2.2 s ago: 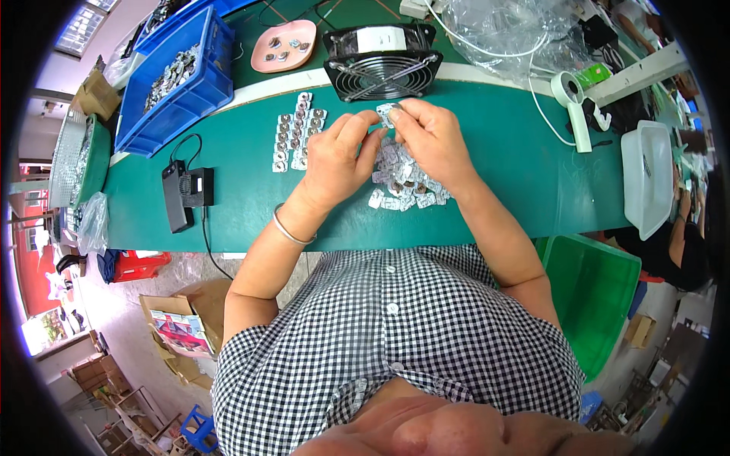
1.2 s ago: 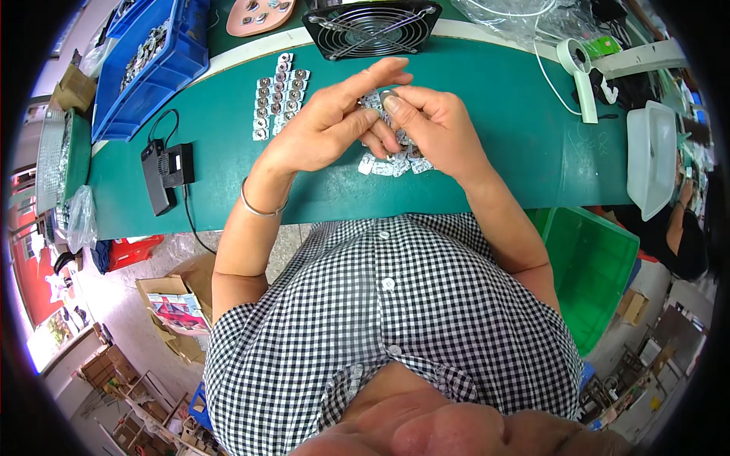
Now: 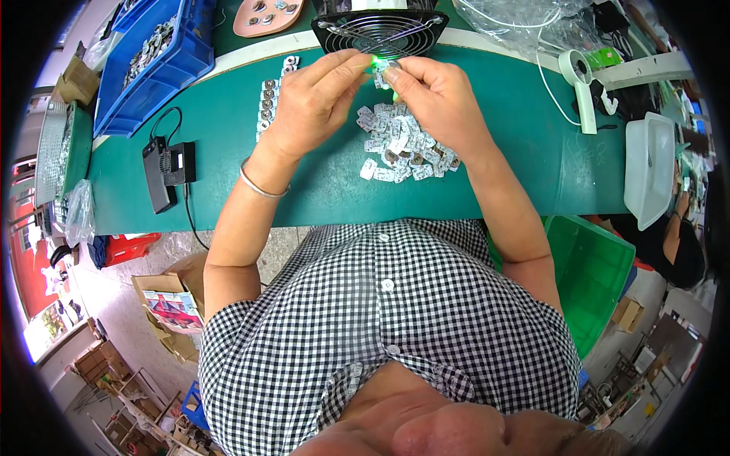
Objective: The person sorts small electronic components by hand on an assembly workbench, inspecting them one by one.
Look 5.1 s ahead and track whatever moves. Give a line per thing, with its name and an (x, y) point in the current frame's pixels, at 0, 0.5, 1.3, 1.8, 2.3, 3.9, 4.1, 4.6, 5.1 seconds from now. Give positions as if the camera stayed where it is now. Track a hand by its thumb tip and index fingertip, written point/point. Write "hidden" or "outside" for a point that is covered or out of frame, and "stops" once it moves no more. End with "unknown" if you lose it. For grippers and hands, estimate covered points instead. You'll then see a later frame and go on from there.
silver coin cell battery: (392, 66) (396, 58) (488, 118) (475, 124) (443, 129) (409, 103) (411, 106) (410, 98) (412, 79)
strip of small circuit boards: (267, 108) (267, 108) (267, 111) (246, 91) (335, 100) (397, 112) (400, 112) (396, 108) (372, 110)
left hand: (361, 76)/(367, 57) (373, 83)/(374, 64) (266, 97)/(254, 84) (251, 105)/(246, 98) (354, 107)/(374, 86) (375, 112)/(392, 81) (387, 115)/(381, 119) (389, 111)/(379, 125) (373, 100)/(379, 99)
right hand: (387, 72)/(397, 92) (390, 63)/(395, 82) (485, 122)/(481, 113) (472, 127)/(468, 118) (440, 135)/(428, 131) (405, 108)/(419, 127) (407, 111)/(427, 127) (401, 102)/(415, 125) (403, 87)/(410, 112)

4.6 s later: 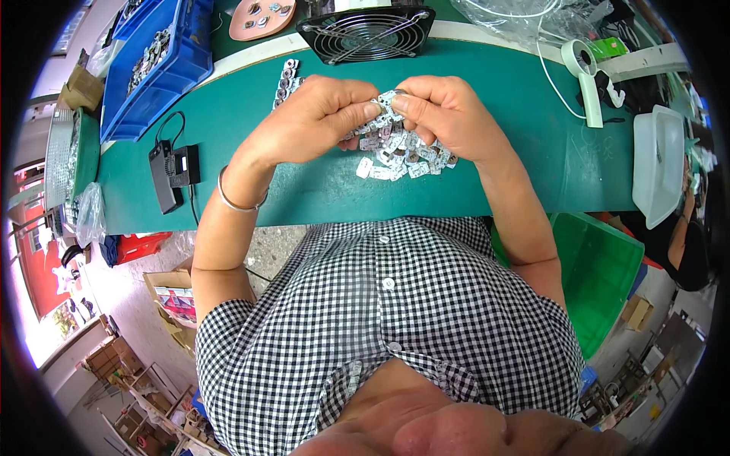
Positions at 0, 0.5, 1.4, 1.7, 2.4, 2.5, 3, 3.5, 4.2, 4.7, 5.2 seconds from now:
silver coin cell battery: (400, 96) (402, 77) (371, 43) (378, 44) (416, 107) (409, 107) (410, 103) (411, 99) (397, 76) (370, 48) (379, 61)
strip of small circuit boards: (381, 108) (360, 111) hidden hidden hidden hidden hidden (390, 107) hidden hidden hidden
small white circuit board: hidden (391, 86) (362, 50) (367, 51) hidden hidden hidden hidden hidden hidden hidden
small white circuit board: hidden hidden hidden hidden hidden hidden hidden hidden (385, 84) (360, 56) (368, 67)
left hand: (379, 110)/(371, 124) (363, 100)/(370, 98) (339, 67)/(335, 40) (355, 71)/(350, 50) (408, 131)/(433, 72) (403, 136)/(430, 75) (394, 140)/(429, 83) (389, 116)/(370, 125) (366, 95)/(374, 66) (342, 68)/(343, 46) (360, 86)/(354, 66)
right hand: (391, 101)/(407, 123) (392, 85)/(401, 110) (368, 50)/(384, 63) (372, 51)/(389, 70) (423, 108)/(425, 117) (410, 115)/(416, 126) (394, 124)/(401, 136) (404, 105)/(414, 122) (392, 83)/(409, 101) (366, 54)/(385, 69) (374, 64)/(383, 85)

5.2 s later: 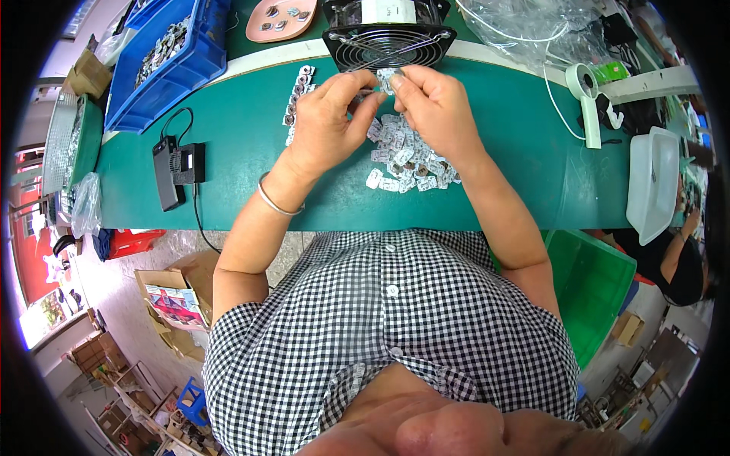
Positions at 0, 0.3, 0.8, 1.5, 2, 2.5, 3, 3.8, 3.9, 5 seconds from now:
silver coin cell battery: (397, 75) (421, 115) (398, 129) (408, 91) (386, 78) (379, 54) (395, 71) (394, 129) (394, 130) (400, 84)
small white circuit board: (386, 81) (403, 124) hidden hidden hidden hidden hidden hidden hidden hidden
small white circuit board: hidden hidden hidden (396, 97) (377, 85) (368, 60) (385, 77) hidden hidden hidden
left hand: (376, 99)/(373, 79) (395, 133)/(401, 102) (397, 148)/(415, 104) (365, 106)/(379, 104) (356, 91)/(363, 71) (353, 77)/(346, 51) (375, 95)/(370, 77) (396, 152)/(424, 91) (399, 151)/(422, 90) (369, 97)/(379, 75)
right hand: (392, 79)/(398, 99) (418, 120)/(421, 127) (400, 136)/(404, 143) (400, 98)/(407, 118) (382, 85)/(396, 101) (372, 60)/(377, 77) (390, 76)/(398, 98) (395, 135)/(404, 147) (396, 133)/(405, 146) (398, 90)/(409, 101)

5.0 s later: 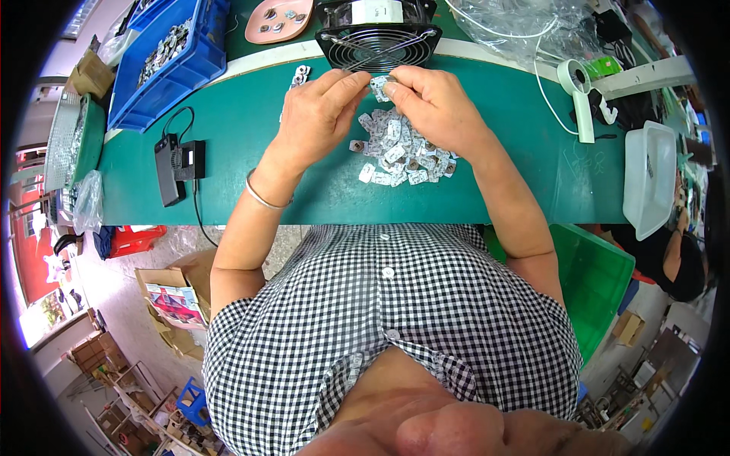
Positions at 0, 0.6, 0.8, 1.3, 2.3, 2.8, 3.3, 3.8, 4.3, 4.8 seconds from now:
silver coin cell battery: (390, 81) (378, 64) (374, 54) (391, 75) (391, 108) (392, 79) (378, 73) (364, 51) (383, 79) (395, 101)
small white circuit board: (380, 88) (369, 70) (364, 59) (381, 79) hidden hidden hidden hidden hidden hidden
small white circuit board: hidden hidden hidden hidden hidden (381, 86) (369, 80) (354, 58) (375, 85) hidden
small white circuit board: hidden hidden hidden hidden hidden (349, 99) hidden hidden hidden (364, 108)
left hand: (361, 94)/(369, 72) (351, 75)/(356, 58) (349, 70)/(345, 50) (371, 94)/(367, 80) (376, 116)/(390, 80) (349, 84)/(367, 92) (351, 86)/(359, 67) (341, 70)/(338, 49) (369, 97)/(364, 83) (355, 112)/(380, 88)
right hand: (387, 86)/(399, 97) (375, 69)/(388, 82) (371, 60)/(383, 71) (386, 80)/(402, 94) (390, 114)/(397, 124) (385, 87)/(389, 105) (372, 78)/(388, 94) (359, 57)/(370, 71) (380, 83)/(390, 100) (396, 107)/(398, 109)

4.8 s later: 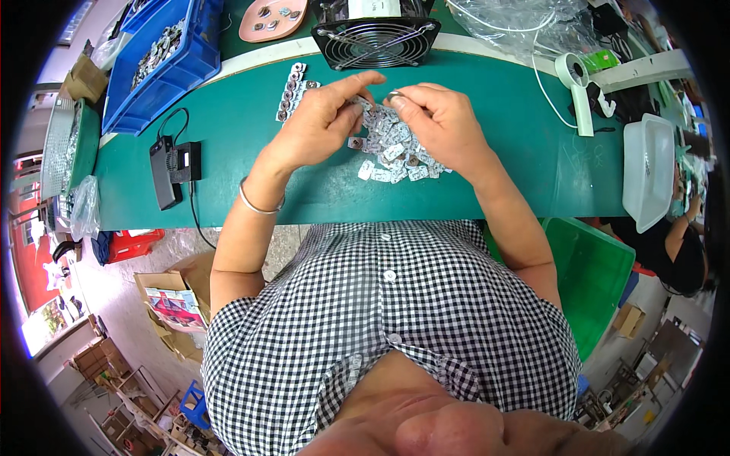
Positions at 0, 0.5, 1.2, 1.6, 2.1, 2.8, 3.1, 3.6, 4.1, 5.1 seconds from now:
silver coin cell battery: (395, 96) (372, 107) (375, 69) (365, 54) (362, 46) (355, 40) (355, 42) (359, 44) (360, 49) (481, 128)
small white circuit board: (363, 104) (364, 113) (367, 76) (357, 62) (352, 54) (344, 46) (344, 48) (349, 51) (351, 56) hidden
left hand: (354, 108)/(378, 83) (359, 119)/(385, 78) (349, 84)/(355, 62) (338, 69)/(344, 51) (335, 60)/(338, 38) (339, 60)/(331, 39) (337, 63)/(329, 46) (340, 68)/(335, 50) (337, 65)/(337, 54) (306, 114)/(294, 96)
right hand: (396, 102)/(398, 104) (373, 112)/(378, 124) (371, 72)/(381, 90) (361, 59)/(373, 75) (358, 51)/(368, 66) (350, 44)/(358, 58) (349, 46)/(360, 62) (355, 48)/(358, 71) (353, 49)/(359, 67) (480, 128)/(473, 129)

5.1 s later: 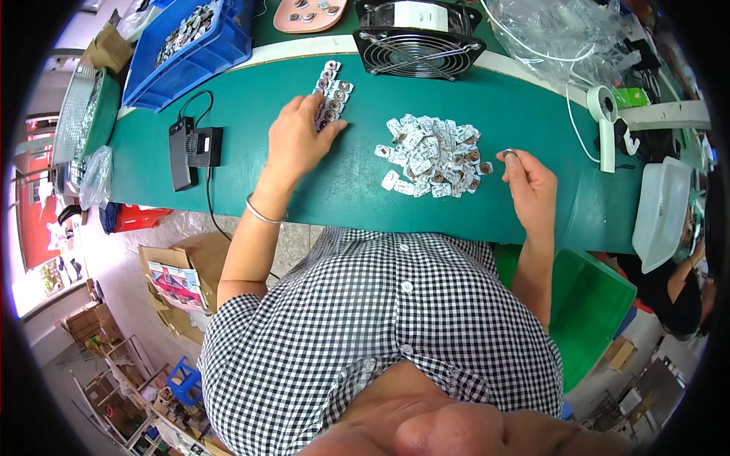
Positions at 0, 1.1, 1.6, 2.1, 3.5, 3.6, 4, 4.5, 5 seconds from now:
silver coin cell battery: (509, 153) (470, 150) (473, 155) (467, 157) (424, 99) (427, 99) (423, 77) (401, 54) (404, 46)
strip of small circuit boards: (336, 106) (296, 70) (288, 63) (384, 99) (404, 115) (392, 124) hidden hidden hidden
small white circuit board: hidden hidden hidden hidden hidden (417, 109) (412, 83) (391, 59) (393, 54)
left hand: (336, 113)/(326, 93) (289, 82)/(290, 70) (287, 75)/(286, 66) (379, 126)/(398, 98) (406, 111)/(397, 127) (403, 113)/(398, 127) (394, 90)/(400, 66) (372, 65)/(379, 44) (381, 74)/(377, 51)
right hand: (508, 153)/(501, 152) (470, 155)/(463, 151) (472, 161)/(471, 159) (466, 162)/(463, 154) (418, 102)/(430, 127) (418, 101)/(431, 128) (419, 81)/(424, 105) (397, 61)/(406, 81) (399, 52)/(402, 74)

